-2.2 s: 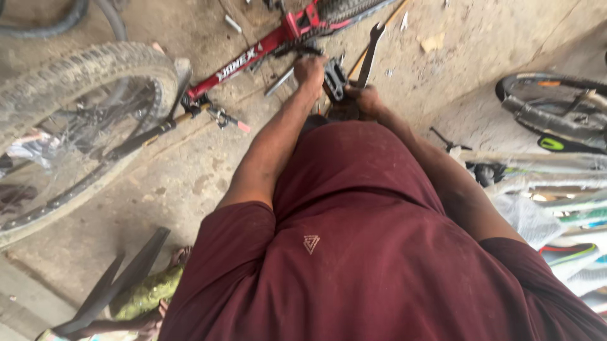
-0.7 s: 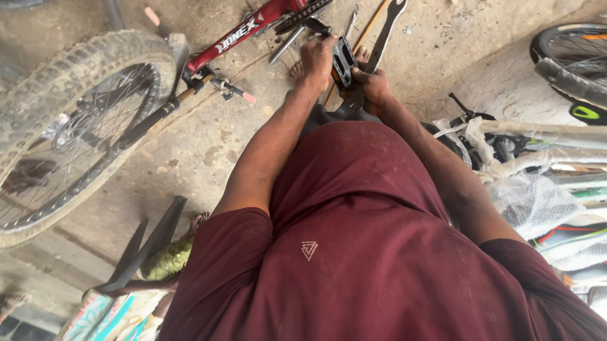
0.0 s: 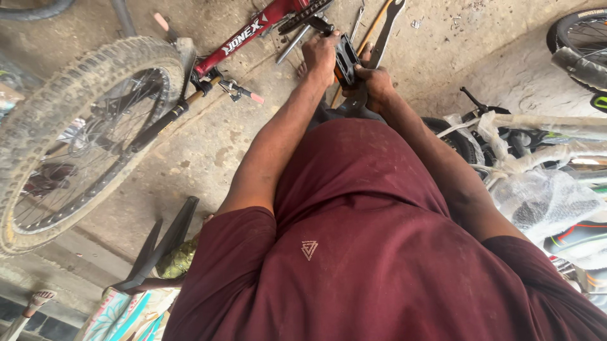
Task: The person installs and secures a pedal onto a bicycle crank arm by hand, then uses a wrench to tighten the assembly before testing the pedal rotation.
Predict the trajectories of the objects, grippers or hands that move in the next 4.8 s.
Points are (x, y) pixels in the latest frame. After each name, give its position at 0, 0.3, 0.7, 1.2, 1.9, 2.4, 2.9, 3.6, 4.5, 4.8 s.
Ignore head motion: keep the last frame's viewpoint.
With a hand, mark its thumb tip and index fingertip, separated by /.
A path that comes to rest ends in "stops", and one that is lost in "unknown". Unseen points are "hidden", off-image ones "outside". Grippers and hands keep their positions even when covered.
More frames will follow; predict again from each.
black bicycle pedal: (346, 62) (343, 62) (347, 60) (371, 43) (596, 103) (579, 90) (545, 78) (424, 63) (350, 58) (345, 54)
long flat steel wrench: (379, 45) (371, 46) (374, 41) (495, 26) outside outside outside (480, 23) (392, 25) (388, 31)
left hand: (337, 31)/(334, 36) (340, 28)/(333, 34) (345, 32)/(337, 36) (373, 42)/(373, 20) outside outside (593, 100)/(601, 73) (411, 46)/(413, 33) (337, 45)/(339, 37) (334, 41)/(339, 35)
right hand: (357, 64)/(347, 64) (356, 65)/(345, 68) (358, 61)/(350, 67) (430, 69)/(437, 44) (559, 85)/(596, 32) (535, 83)/(541, 50) (527, 83)/(523, 50) (439, 70)/(431, 61) (358, 66)/(356, 63) (350, 65)/(349, 63)

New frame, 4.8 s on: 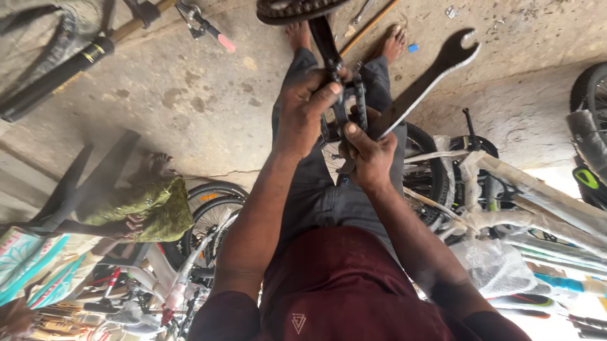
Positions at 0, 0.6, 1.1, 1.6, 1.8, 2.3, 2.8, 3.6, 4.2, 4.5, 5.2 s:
black bicycle pedal: (345, 104) (348, 107) (348, 111) (345, 104) (345, 108) (346, 112) (343, 112) (355, 104) (347, 97) (289, 105) (320, 20)
long flat steel wrench: (417, 92) (413, 97) (409, 97) (402, 89) (428, 82) (408, 69) (362, 48) (437, 109) (360, 116) (299, 139) (332, 27)
black crank arm with chainring: (320, 27) (320, 27) (320, 27) (320, 27) (320, 27) (320, 27) (320, 27) (326, 26) (306, 33) (270, 45) outside
left hand: (335, 86)/(345, 74) (344, 82)/(345, 80) (346, 75)/(348, 77) (353, 101)/(347, 90) (355, 97)/(339, 79) (356, 100)/(328, 60) (355, 101)/(317, 54) (365, 96)/(351, 86) (361, 93)/(349, 81) (305, 106)/(291, 94) (330, 26)/(321, 15)
right hand: (348, 123)/(349, 109) (351, 123)/(352, 109) (352, 121)/(349, 118) (357, 121)/(351, 116) (395, 116)/(401, 97) (448, 66)/(431, 67) (366, 30)/(359, 31) (445, 143)/(460, 113) (386, 140)/(383, 123) (343, 178)/(341, 146) (364, 45)/(348, 25)

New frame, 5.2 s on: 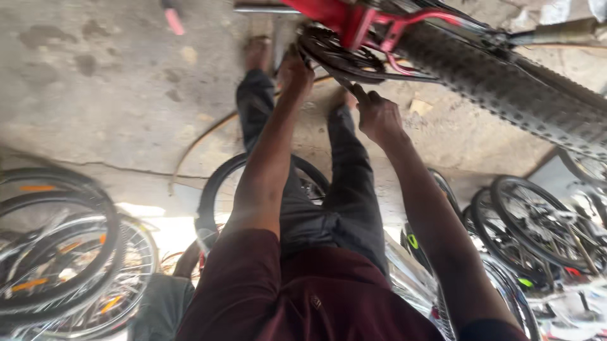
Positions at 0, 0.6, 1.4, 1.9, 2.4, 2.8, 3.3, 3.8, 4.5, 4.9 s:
black bicycle pedal: (302, 59) (381, 144) (255, 95) (248, 66) (256, 61) (261, 62) (264, 61) (265, 58) (248, 62) (245, 80)
long flat steel wrench: (340, 80) (444, 184) (327, 127) (300, 76) (300, 75) (298, 71) (297, 70) (266, 42) (305, 95) (295, 107)
black crank arm with chainring: (332, 55) (363, 94) (317, 70) (321, 55) (323, 55) (325, 59) (325, 59) (351, 72) (320, 56) (316, 67)
left hand: (308, 68)/(303, 55) (387, 148)/(375, 130) (259, 104)/(242, 93) (258, 73)/(241, 64) (263, 63)/(252, 59) (266, 62)/(254, 56) (266, 56)/(260, 53) (266, 57)/(257, 54) (259, 64)/(245, 65) (259, 83)/(237, 82)
right hand: (359, 106)/(354, 85) (489, 231)/(469, 191) (372, 161)/(364, 153) (342, 109)/(323, 84) (341, 108)/(321, 82) (334, 110)/(319, 82) (333, 103)/(324, 79) (256, 1)/(262, 10) (337, 140)/(332, 120) (325, 147)/(319, 122)

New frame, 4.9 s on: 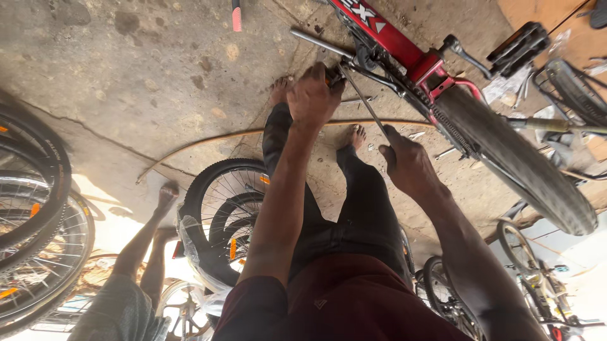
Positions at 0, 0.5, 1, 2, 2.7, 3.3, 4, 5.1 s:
black bicycle pedal: (331, 76) (325, 69) (335, 76) (348, 90) (329, 76) (336, 76) (328, 75) (329, 75)
long flat steel wrench: (370, 108) (358, 94) (317, 70) (391, 139) (365, 106) (317, 63) (363, 115) (315, 67)
black crank arm with chainring: (391, 85) (385, 81) (394, 111) (408, 95) (399, 88) (390, 110) (391, 84) (392, 108)
left hand: (341, 82)/(324, 75) (326, 75)/(319, 66) (333, 76)/(329, 75) (358, 107)/(338, 85) (328, 89)/(321, 74) (337, 74)/(330, 70) (340, 81)/(321, 74) (332, 78)/(324, 73)
right hand: (383, 148)/(387, 126) (383, 136)/(382, 126) (329, 57)/(334, 65) (401, 186)/(407, 165) (383, 142)/(390, 140) (332, 51)/(339, 59) (375, 160)/(381, 139) (332, 60)/(335, 59)

